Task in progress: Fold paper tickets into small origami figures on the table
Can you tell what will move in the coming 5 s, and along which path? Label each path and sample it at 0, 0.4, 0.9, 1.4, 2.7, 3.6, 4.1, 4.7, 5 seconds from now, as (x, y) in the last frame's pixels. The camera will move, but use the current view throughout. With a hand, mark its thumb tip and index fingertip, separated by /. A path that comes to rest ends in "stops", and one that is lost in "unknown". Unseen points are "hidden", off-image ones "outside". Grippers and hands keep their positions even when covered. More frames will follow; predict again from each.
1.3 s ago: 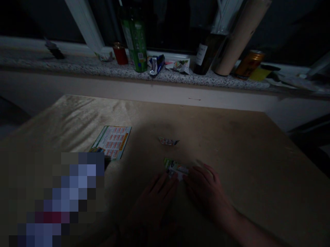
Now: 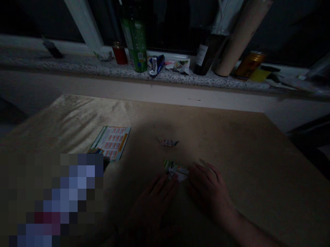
green and white folded paper ticket: (176, 171) (177, 171) (178, 173) (179, 178) (178, 180) (178, 180) (179, 183) stops
left hand: (179, 225)/(181, 184) (176, 219)/(181, 184) (173, 204)/(174, 175) (170, 192)/(174, 173) (169, 191)/(179, 180) (172, 191)/(179, 180) (168, 187)/(178, 182) (172, 186)/(174, 181) (174, 185)/(175, 179)
right hand: (191, 183)/(187, 177) (192, 187)/(185, 181) (187, 205)/(180, 197) (182, 219)/(173, 208) (190, 193)/(182, 183) (190, 189)/(183, 184) (187, 187)/(183, 186) (185, 184)/(187, 182) (184, 183)/(185, 182)

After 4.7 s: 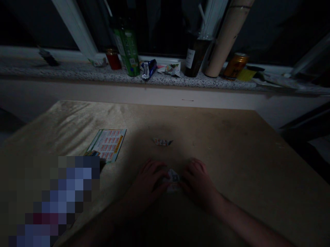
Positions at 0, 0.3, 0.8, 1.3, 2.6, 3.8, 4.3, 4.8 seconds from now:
left hand: (167, 184)/(169, 178) (168, 182)/(169, 177) (168, 180)/(169, 177) (179, 221)/(176, 188) (178, 212)/(178, 183) (174, 204)/(176, 181) (179, 225)/(178, 183) (178, 224)/(177, 185)
right hand: (179, 181)/(181, 179) (178, 181)/(179, 180) (181, 179)/(179, 179) (180, 179)/(177, 179) (188, 192)/(179, 183) (190, 205)/(178, 185) (193, 202)/(183, 186) (193, 197)/(183, 186)

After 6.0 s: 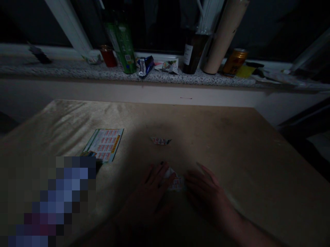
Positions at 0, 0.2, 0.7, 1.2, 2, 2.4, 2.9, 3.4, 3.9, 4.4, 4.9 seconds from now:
green and white folded paper ticket: (175, 181) (173, 181) (173, 180) (174, 182) (171, 179) (170, 175) (172, 178) (173, 180) (179, 186) stops
left hand: (172, 204)/(176, 176) (170, 200)/(176, 175) (167, 192)/(175, 175) (166, 183)/(172, 174) (179, 177)/(184, 178) (179, 185)/(180, 187) (179, 186)/(179, 188) (181, 190)/(179, 196) (179, 190)/(178, 193) (176, 188)/(169, 188) (178, 188)/(173, 190)
right hand: (190, 192)/(183, 185) (186, 186)/(180, 177) (182, 182)/(176, 173) (184, 186)/(183, 185) (193, 191)/(181, 192) (190, 189)/(182, 188) (186, 187)/(190, 173) (184, 186)/(183, 199) (188, 177)/(188, 192) (184, 180)/(190, 196) (183, 183)/(183, 198)

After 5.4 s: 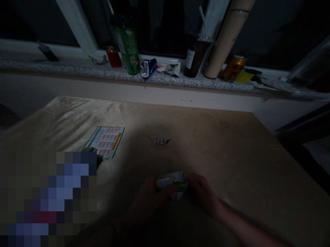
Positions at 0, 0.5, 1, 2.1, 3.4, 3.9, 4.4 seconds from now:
green and white folded paper ticket: (174, 184) (173, 184) (175, 183) (178, 187) (177, 177) (174, 177) (174, 180)
right hand: (186, 175)/(183, 188) (183, 176)/(184, 191) (183, 176)/(182, 189) (176, 188)/(171, 187) (175, 190)/(172, 198) (172, 172)/(167, 175) (172, 176)/(167, 179)

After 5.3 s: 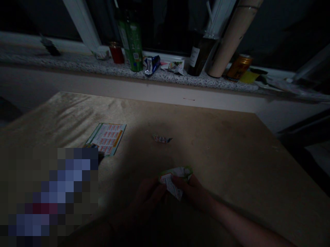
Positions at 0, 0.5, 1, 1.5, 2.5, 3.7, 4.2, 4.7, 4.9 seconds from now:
green and white folded paper ticket: (175, 180) (176, 178) (175, 181) (175, 181) (175, 182) (168, 184) (172, 189) (170, 187) (171, 185)
left hand: (167, 183)/(166, 196) (166, 177)/(163, 193) (165, 176)/(165, 190) (162, 173)/(156, 191) (169, 180)/(164, 199) (166, 176)/(170, 187) (168, 184)/(165, 191) (160, 174)/(165, 189) (160, 174)/(165, 189)
right hand: (173, 177)/(165, 179) (174, 175)/(167, 175) (171, 181)/(164, 185) (171, 182)/(164, 188) (171, 184)/(163, 184) (174, 183)/(164, 175) (174, 184)/(167, 180) (174, 182)/(169, 181) (174, 180)/(168, 174)

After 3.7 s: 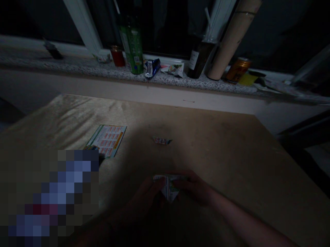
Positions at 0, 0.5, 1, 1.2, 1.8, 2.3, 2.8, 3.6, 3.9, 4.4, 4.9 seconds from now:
green and white folded paper ticket: (169, 186) (172, 190) (171, 189) (171, 187) (171, 178) (167, 176) (169, 187) (169, 186) (169, 183) (169, 181) (169, 180)
left hand: (166, 177)/(170, 189) (168, 186)/(165, 193) (160, 176)/(165, 191) (161, 176)/(165, 191) (160, 175)/(164, 188) (165, 173)/(163, 182) (170, 181)/(173, 196) (166, 177)/(166, 185) (164, 175)/(164, 184) (164, 177)/(166, 181) (161, 173)/(165, 176)
right hand: (174, 185)/(164, 177) (175, 186)/(168, 182) (175, 183)/(169, 183) (174, 182)/(168, 176) (180, 167)/(176, 178) (175, 172)/(172, 189) (172, 179)/(169, 193) (169, 181)/(168, 187) (171, 179)/(170, 185) (171, 176)/(168, 179) (173, 175)/(170, 177)

